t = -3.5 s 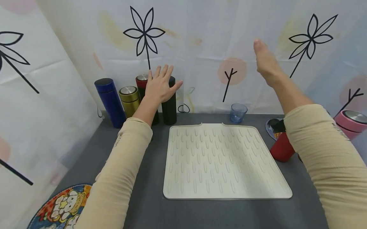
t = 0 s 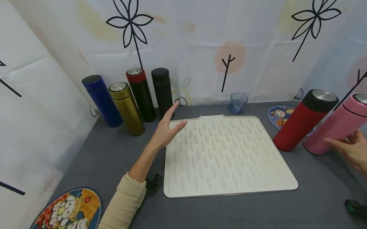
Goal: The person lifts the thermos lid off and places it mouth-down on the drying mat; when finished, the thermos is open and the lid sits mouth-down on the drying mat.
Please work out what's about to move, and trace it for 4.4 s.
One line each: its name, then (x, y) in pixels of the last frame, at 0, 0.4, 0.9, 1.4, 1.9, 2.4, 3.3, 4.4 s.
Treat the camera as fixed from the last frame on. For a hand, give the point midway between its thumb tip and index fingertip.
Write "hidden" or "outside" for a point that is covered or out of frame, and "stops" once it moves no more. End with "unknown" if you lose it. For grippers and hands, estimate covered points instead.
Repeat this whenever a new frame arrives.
pink thermos body: (334, 130) (337, 132) (333, 138) (312, 139) (275, 141) (240, 136) (218, 138) (215, 134)
pink lid with steel top: (359, 104) (363, 104) (350, 106) (335, 108) (279, 110) (223, 114) (195, 123) (192, 125)
right hand: (333, 130) (338, 130) (340, 135) (308, 141) (274, 141) (240, 136) (219, 139) (219, 137)

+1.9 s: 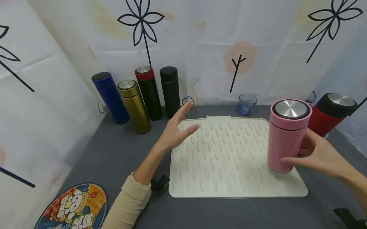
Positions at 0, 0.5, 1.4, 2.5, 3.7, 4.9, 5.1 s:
pink thermos body: (285, 145) (249, 138) (225, 139) (222, 135) (221, 133) (219, 138) (218, 138)
pink lid with steel top: (291, 114) (232, 116) (203, 124) (200, 126) (199, 119) (198, 126) (197, 126)
left hand: (194, 113) (198, 115) (203, 122) (202, 123) (199, 118) (197, 125) (197, 124)
right hand: (284, 145) (249, 139) (226, 141) (227, 139) (224, 137) (222, 142) (221, 142)

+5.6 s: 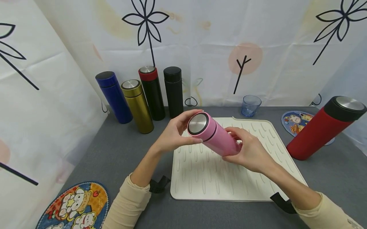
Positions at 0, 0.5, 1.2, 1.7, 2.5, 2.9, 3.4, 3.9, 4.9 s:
pink thermos body: (221, 141) (222, 136) (223, 134) (225, 139) (235, 131) (241, 132) (244, 133) (247, 133) (279, 143)
pink lid with steel top: (201, 125) (201, 119) (201, 119) (205, 125) (193, 116) (192, 124) (193, 128) stops
left hand: (201, 125) (200, 119) (203, 118) (206, 123) (194, 115) (192, 124) (195, 128) (197, 130) (194, 129)
right hand: (224, 145) (224, 140) (226, 138) (228, 142) (238, 137) (244, 136) (247, 138) (250, 138) (279, 146)

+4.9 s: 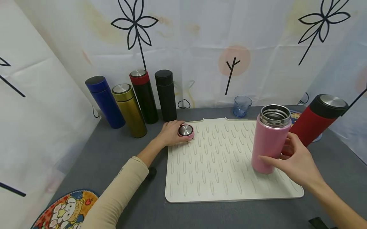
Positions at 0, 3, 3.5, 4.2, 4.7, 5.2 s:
pink thermos body: (270, 141) hidden (343, 137) stops

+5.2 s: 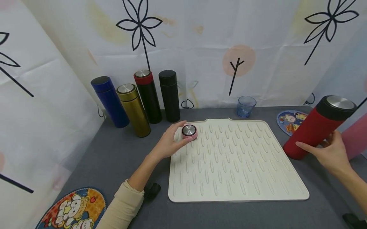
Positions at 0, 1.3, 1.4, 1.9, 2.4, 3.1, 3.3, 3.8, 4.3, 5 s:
red thermos body: (309, 134) (255, 142) (249, 142) (229, 148) (226, 147) (227, 144) (228, 145) (229, 145) (229, 142) (230, 149)
black lid with steel top: (337, 107) (229, 131) (224, 132) (202, 142) (200, 143) (202, 140) (202, 141) (200, 140) (201, 139) (202, 143)
left hand: (188, 131) (192, 133) (194, 133) (201, 142) (203, 144) (202, 140) (203, 142) (203, 142) (203, 139) (201, 146)
right hand: (311, 131) (259, 146) (255, 146) (236, 150) (234, 151) (235, 146) (237, 146) (238, 148) (240, 144) (238, 152)

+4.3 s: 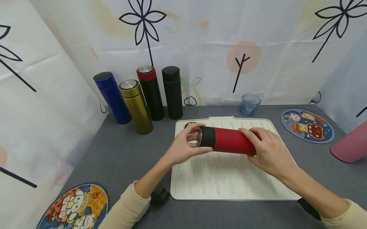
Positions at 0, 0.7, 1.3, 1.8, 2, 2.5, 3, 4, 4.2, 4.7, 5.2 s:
red thermos body: (234, 141) (235, 148) (235, 147) (235, 151) (235, 152) (235, 151) (235, 154) (241, 147) (244, 145) (252, 142) (257, 143)
black lid with steel top: (206, 138) (207, 143) (208, 140) (206, 143) (206, 144) (207, 141) (207, 146) (202, 137) (201, 137) (202, 139) (206, 135)
left hand: (206, 138) (205, 145) (206, 139) (205, 145) (205, 144) (206, 141) (207, 146) (203, 136) (202, 136) (205, 138) (208, 135)
right hand: (244, 144) (242, 152) (244, 150) (241, 155) (242, 156) (242, 156) (243, 158) (251, 153) (254, 153) (261, 151) (265, 152)

